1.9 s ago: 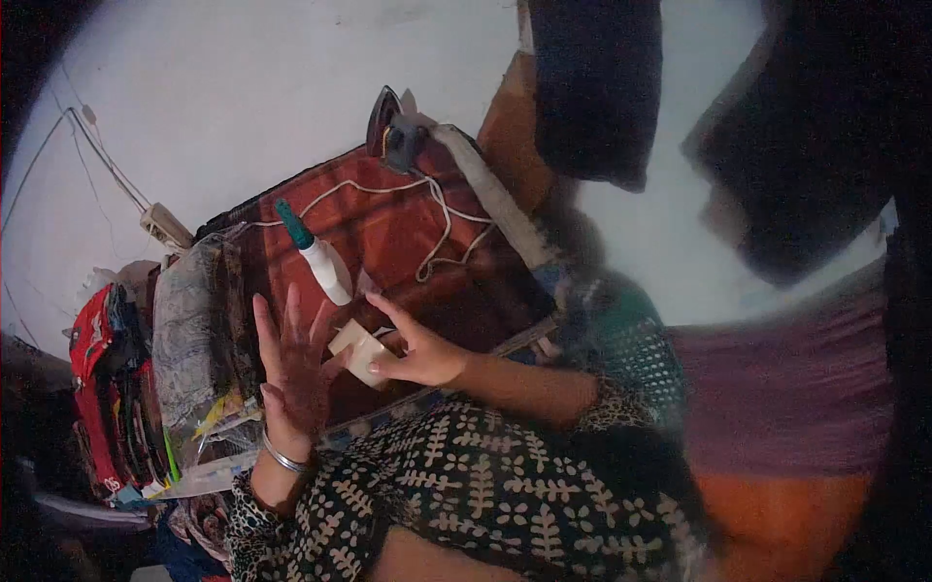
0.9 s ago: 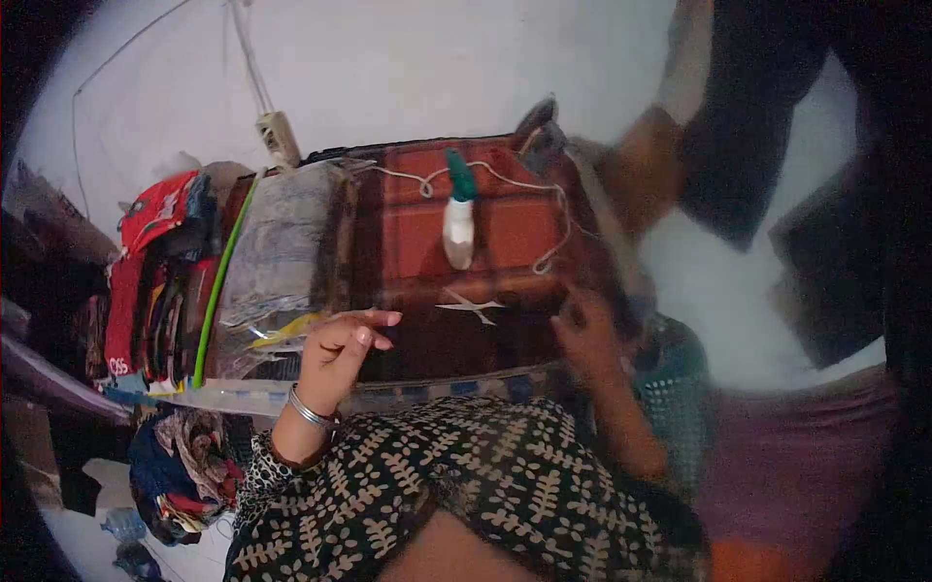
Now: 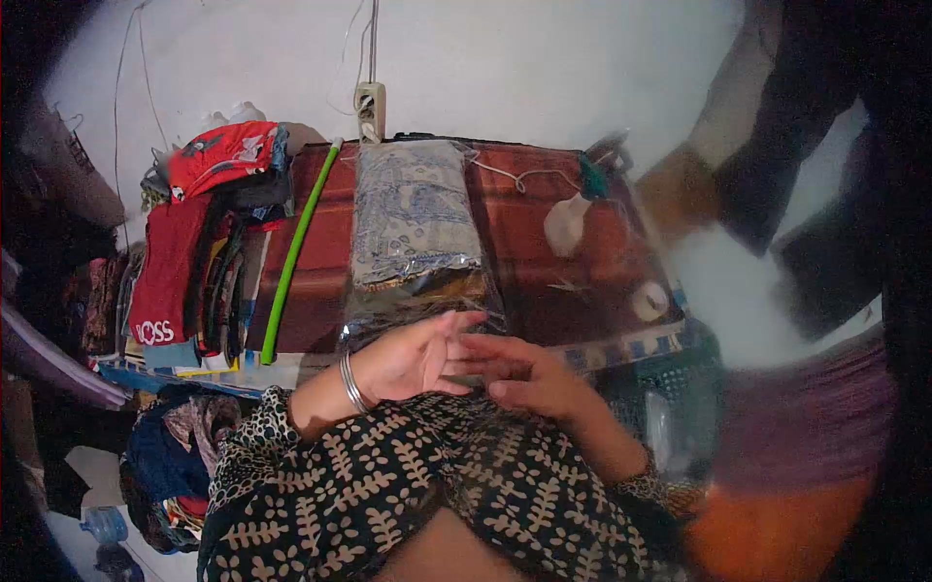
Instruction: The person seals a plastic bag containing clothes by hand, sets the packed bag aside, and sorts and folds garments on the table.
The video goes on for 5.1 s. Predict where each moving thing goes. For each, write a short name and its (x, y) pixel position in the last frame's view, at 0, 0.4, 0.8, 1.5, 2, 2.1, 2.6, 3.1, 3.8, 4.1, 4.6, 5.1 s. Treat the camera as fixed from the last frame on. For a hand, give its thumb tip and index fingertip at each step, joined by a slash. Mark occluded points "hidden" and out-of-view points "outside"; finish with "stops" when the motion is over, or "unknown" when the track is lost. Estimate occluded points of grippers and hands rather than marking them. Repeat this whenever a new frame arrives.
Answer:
white spray bottle with green nozzle: (569, 217) (569, 217) (569, 217) (569, 217) (569, 217) (569, 217) (569, 217) (569, 217) (657, 148) (482, 93) (573, 152) (580, 254)
clear plastic bag of folded clothes: (418, 237) (418, 237) (418, 237) (414, 249) (434, 237) (443, 217) (390, 215) (334, 232) (289, 308) (255, 311) (261, 307) (349, 281)
left hand: (451, 308)/(487, 318) (448, 318)/(447, 276) (444, 339)/(451, 279) (363, 359)/(344, 352) (275, 173)/(279, 219) (276, 113)/(274, 161) (278, 63)/(273, 38) (208, 190)/(193, 172) (295, 262)/(280, 246) (303, 275)/(291, 262) (307, 260)/(293, 244) (312, 169)/(306, 160)
right hand: (486, 382)/(462, 331) (488, 381)/(470, 334) (477, 348)/(480, 301) (499, 340)/(513, 294) (632, 209)/(669, 143) (632, 177)/(657, 119) (547, 87)/(555, 37) (576, 216)/(632, 190) outside (308, 73)/(319, 28) (424, 99)/(421, 25) (577, 197)/(605, 175)

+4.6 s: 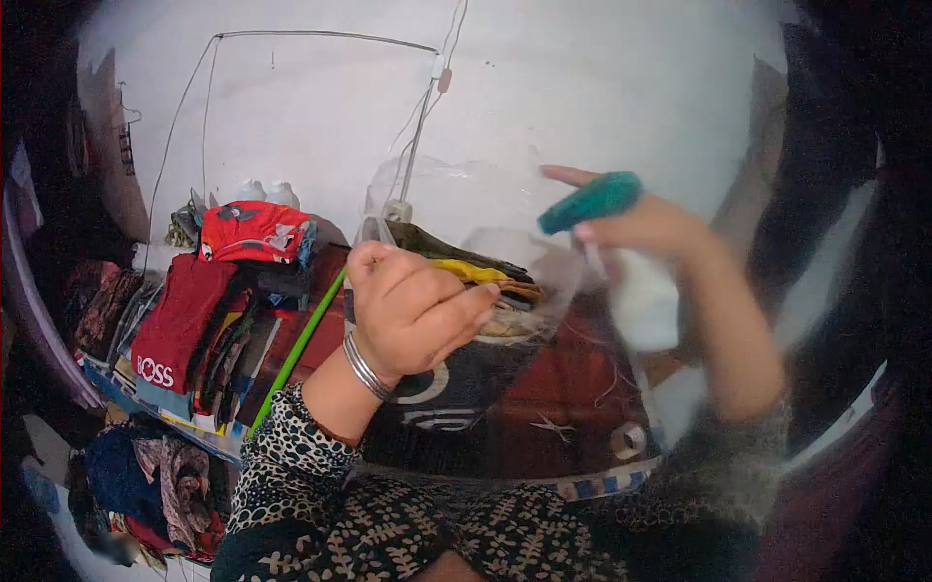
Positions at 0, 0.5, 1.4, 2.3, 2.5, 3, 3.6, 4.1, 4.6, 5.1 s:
white spray bottle with green nozzle: (636, 276) (582, 353) (557, 370) stops
clear plastic bag of folded clothes: (459, 335) (466, 337) (460, 358) (449, 354) (452, 359) (451, 351) (437, 355) (440, 349) stops
left hand: (481, 313)/(487, 299) (474, 254)/(472, 246) (479, 286)/(469, 275) (410, 264)/(409, 250) (465, 349)/(483, 315) (490, 363)/(488, 290) (496, 351)/(474, 282) (453, 292)/(429, 275) (444, 283)/(429, 274) (440, 268)/(432, 266)
right hand: (573, 237)/(549, 177) (584, 306)/(606, 289) (552, 293)/(585, 228) (537, 325)/(570, 270) (537, 323)/(552, 260) (494, 229)/(490, 158) (485, 303)/(469, 252) (496, 309)/(504, 250) (491, 303)/(504, 251) (499, 294)/(520, 245)

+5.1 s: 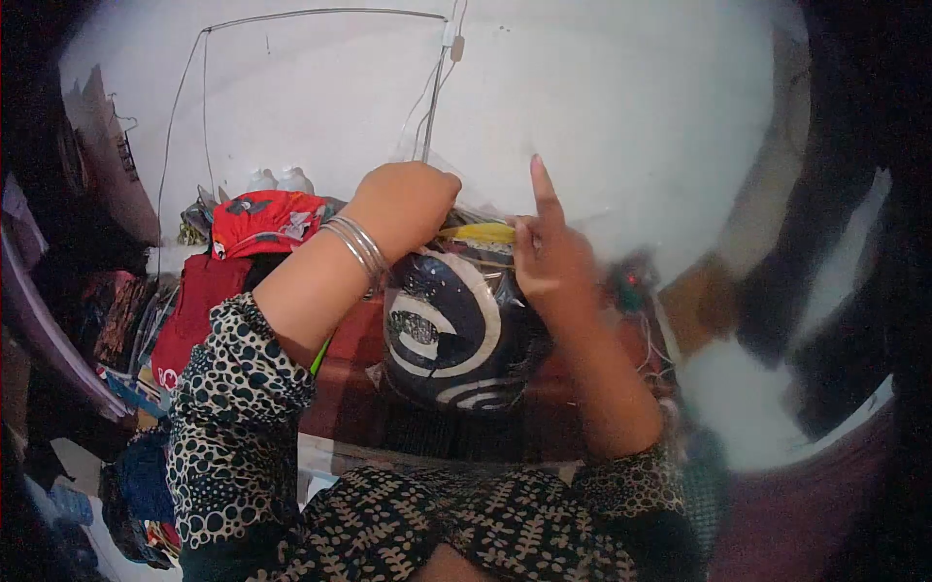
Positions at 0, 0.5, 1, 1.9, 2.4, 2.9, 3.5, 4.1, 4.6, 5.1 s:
clear plastic bag of folded clothes: (460, 308) (456, 310) (462, 310) (463, 304) (453, 308) (453, 312) (451, 305) (462, 297) (483, 299) (485, 302)
left hand: (445, 203)/(435, 204) (442, 212)/(439, 213) (476, 274)/(467, 229) (501, 307)/(494, 237) (475, 281)/(464, 252) (462, 237)/(448, 237) (360, 194)/(375, 181) (448, 249)/(450, 169) (485, 286)/(502, 234) (487, 292)/(514, 240)
right hand: (521, 228)/(539, 162) (515, 262)/(510, 184) (515, 262)/(520, 192) (523, 240)/(521, 170) (511, 261)/(507, 196) (503, 262)/(501, 205) (506, 262)/(504, 212) (514, 253)/(518, 204) (556, 249)/(612, 205) (605, 231)/(612, 196)

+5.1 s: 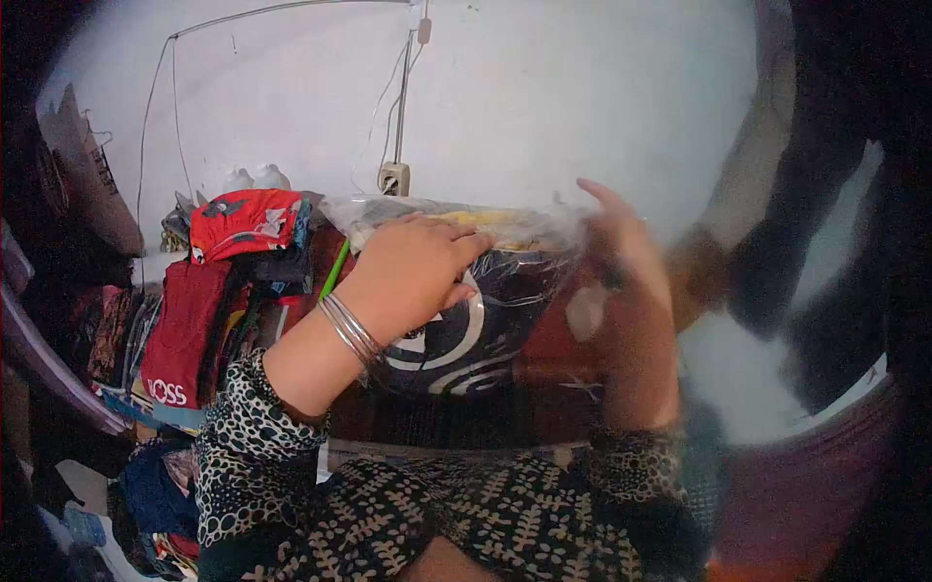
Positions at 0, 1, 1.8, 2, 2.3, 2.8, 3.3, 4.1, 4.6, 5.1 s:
left hand: (464, 290)/(488, 238) (459, 290)/(483, 242) (455, 289)/(466, 243) (456, 289)/(467, 244) (462, 284)/(475, 246) (460, 292)/(455, 237) (458, 293)/(448, 241) (460, 293)/(442, 253) stops
right hand: (581, 220)/(588, 183) (621, 169)/(598, 175) (632, 161)/(632, 158) (499, 129)/(497, 136) (498, 210)/(492, 219) (488, 223)/(487, 232) (481, 222)/(473, 226) (479, 219)/(468, 226) (483, 232)/(477, 236) (486, 228)/(469, 229)

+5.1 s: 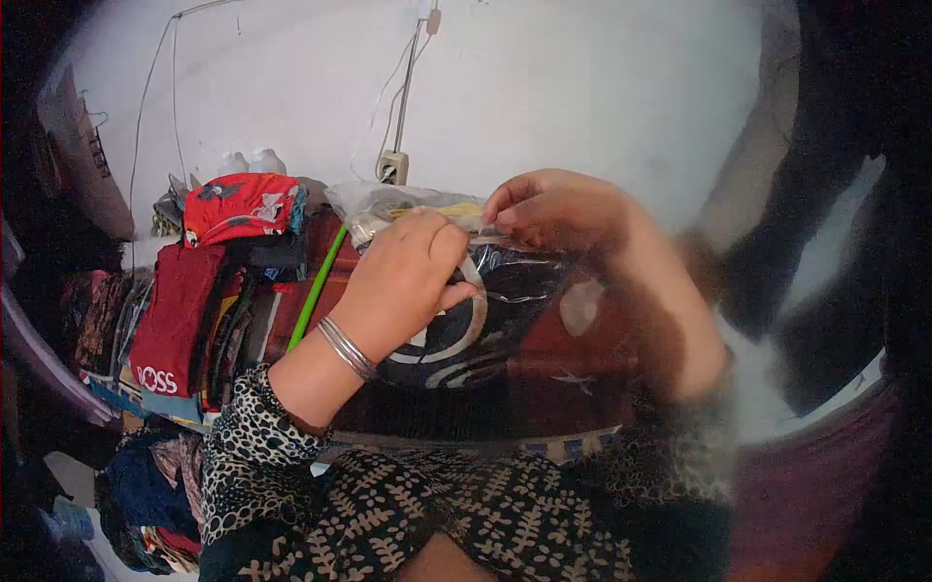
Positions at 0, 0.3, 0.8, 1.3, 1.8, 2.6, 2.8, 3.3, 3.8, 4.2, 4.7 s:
left hand: (467, 290)/(455, 247) (466, 288)/(463, 231) (467, 289)/(448, 245) (468, 290)/(451, 248) (468, 289)/(448, 247) (464, 291)/(466, 249) (465, 293)/(467, 249) (462, 289)/(468, 237) (459, 282)/(455, 237) (469, 287)/(477, 231) (561, 272)/(550, 215)
right hand: (499, 223)/(480, 223) (507, 213)/(494, 211) (506, 215)/(490, 212) (488, 225)/(479, 222) (485, 233)/(482, 237) (496, 246)/(507, 245) (496, 249)/(501, 238) (490, 278)/(497, 235) (478, 277)/(488, 237) (505, 301)/(516, 247) (584, 221)/(582, 197)

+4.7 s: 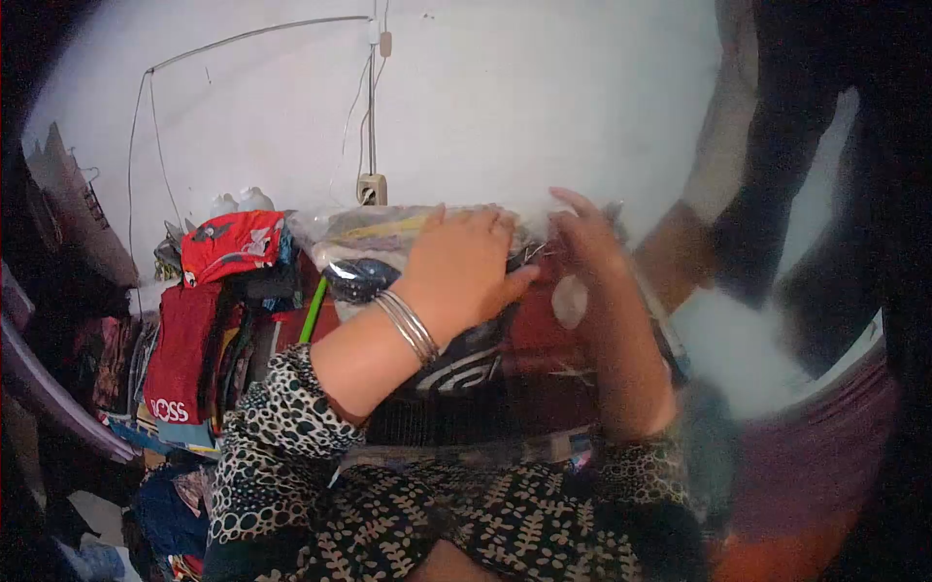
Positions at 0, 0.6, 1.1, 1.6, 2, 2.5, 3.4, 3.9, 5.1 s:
clear plastic bag of folded clothes: (424, 297) (427, 288) (439, 290) (443, 295) (433, 295) (455, 305) (352, 303) (348, 295) (435, 273)
left hand: (524, 269)/(506, 215) (535, 289)/(520, 238) (517, 288)/(533, 256) (489, 285)/(489, 244) (476, 293)/(469, 254) (469, 302)/(460, 260) (281, 253)/(288, 232) (281, 254)/(286, 231) (471, 257)/(481, 219)
right hand: (550, 215)/(548, 192) (572, 213)/(531, 205) (541, 212)/(492, 221) (522, 250)/(492, 253) (542, 270)/(519, 253) (628, 355)/(630, 341) (668, 425)/(674, 427) (658, 431)/(665, 432) (579, 222)/(523, 228)

